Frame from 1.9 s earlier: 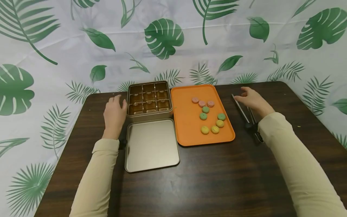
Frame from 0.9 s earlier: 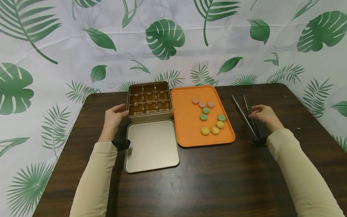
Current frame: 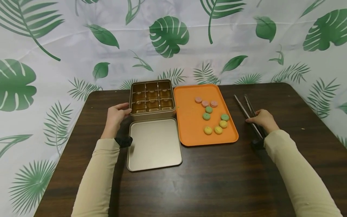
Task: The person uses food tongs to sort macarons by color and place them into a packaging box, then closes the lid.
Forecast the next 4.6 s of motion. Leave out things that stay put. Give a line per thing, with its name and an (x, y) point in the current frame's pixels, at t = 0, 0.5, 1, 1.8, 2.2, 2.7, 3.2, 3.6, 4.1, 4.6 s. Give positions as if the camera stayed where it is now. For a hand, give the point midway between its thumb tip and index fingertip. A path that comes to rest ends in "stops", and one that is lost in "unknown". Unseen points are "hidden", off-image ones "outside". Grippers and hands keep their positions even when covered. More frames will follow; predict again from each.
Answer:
metal food tongs: (251, 117) (252, 112) (243, 109) (241, 112) (241, 111) (238, 105) (219, 93) (203, 91) (191, 92) (189, 92)
pink macaron: (214, 104) (214, 104) (214, 104) (214, 104) (214, 102) (211, 94) (192, 82) (177, 81) (167, 82) (164, 90)
right hand: (254, 117) (254, 112) (244, 107) (243, 113) (243, 113) (239, 106) (219, 95) (204, 92) (193, 93) (191, 93)

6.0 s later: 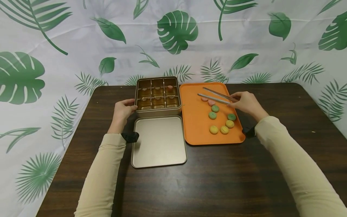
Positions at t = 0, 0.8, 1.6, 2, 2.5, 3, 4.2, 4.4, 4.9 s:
metal food tongs: (230, 101) (233, 103) (232, 97) (222, 95) (208, 99) (204, 99) (221, 100) (228, 103) (238, 107)
pink macaron: (204, 99) (205, 98) (203, 86) (193, 83) (178, 89) (175, 90) (172, 96) stops
right hand: (230, 101) (233, 104) (232, 97) (223, 95) (208, 99) (204, 100) (220, 100) (227, 103) (237, 107)

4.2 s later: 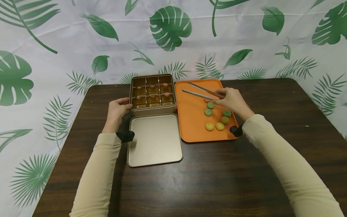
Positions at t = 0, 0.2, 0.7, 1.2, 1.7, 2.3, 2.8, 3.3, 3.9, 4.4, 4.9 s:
metal food tongs: (216, 97) (223, 100) (233, 104) (236, 105) (238, 103) (238, 101) (227, 94) (209, 100) (202, 106) (206, 105) (220, 103)
pink macaron: (207, 100) (207, 100) (207, 100) (207, 100) (210, 95) (210, 89) (198, 80) (175, 90) (169, 98) (168, 104) (168, 104)
right hand: (215, 97) (222, 100) (232, 104) (235, 105) (238, 103) (237, 101) (227, 94) (208, 100) (200, 106) (204, 105) (219, 103)

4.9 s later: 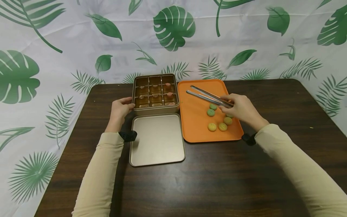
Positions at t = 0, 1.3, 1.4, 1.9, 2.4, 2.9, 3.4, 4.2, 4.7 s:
metal food tongs: (223, 104) (246, 114) (247, 115) (245, 114) (240, 101) (226, 88) (206, 84) (184, 91) (183, 91)
green macaron: (213, 107) (213, 107) (213, 107) (212, 104) (207, 88) (192, 74) (177, 71) (159, 80) (155, 86)
right hand: (222, 103) (244, 115) (244, 116) (243, 114) (238, 101) (224, 87) (204, 85) (182, 91) (182, 92)

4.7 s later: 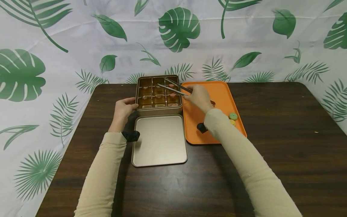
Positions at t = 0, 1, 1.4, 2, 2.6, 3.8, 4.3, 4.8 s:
metal food tongs: (187, 92) (208, 95) (221, 101) (239, 114) (249, 120) (246, 113) (236, 99) (211, 93)
green macaron: (214, 114) (214, 114) (214, 114) (214, 114) (214, 114) (212, 104) (203, 89) (180, 83)
right hand: (185, 93) (208, 96) (219, 101) (236, 115) (245, 120) (244, 114) (234, 100) (210, 93)

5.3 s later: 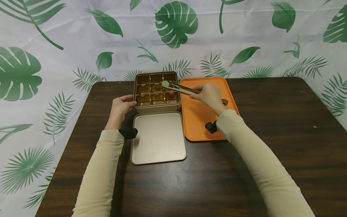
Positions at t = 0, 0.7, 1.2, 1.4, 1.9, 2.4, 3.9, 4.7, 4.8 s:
metal food tongs: (195, 93) (188, 95) (192, 93) (197, 93) (215, 93) (238, 103) (273, 119) (264, 111) (260, 109)
green macaron: (165, 84) (160, 87) (158, 92) stops
green macaron: (232, 113) (232, 113) (232, 113) (232, 113) (232, 113) (232, 113) (232, 112) (225, 100) (222, 97)
right hand: (193, 93) (187, 95) (191, 94) (195, 93) (213, 93) (234, 103) (268, 119) (260, 111) (257, 109)

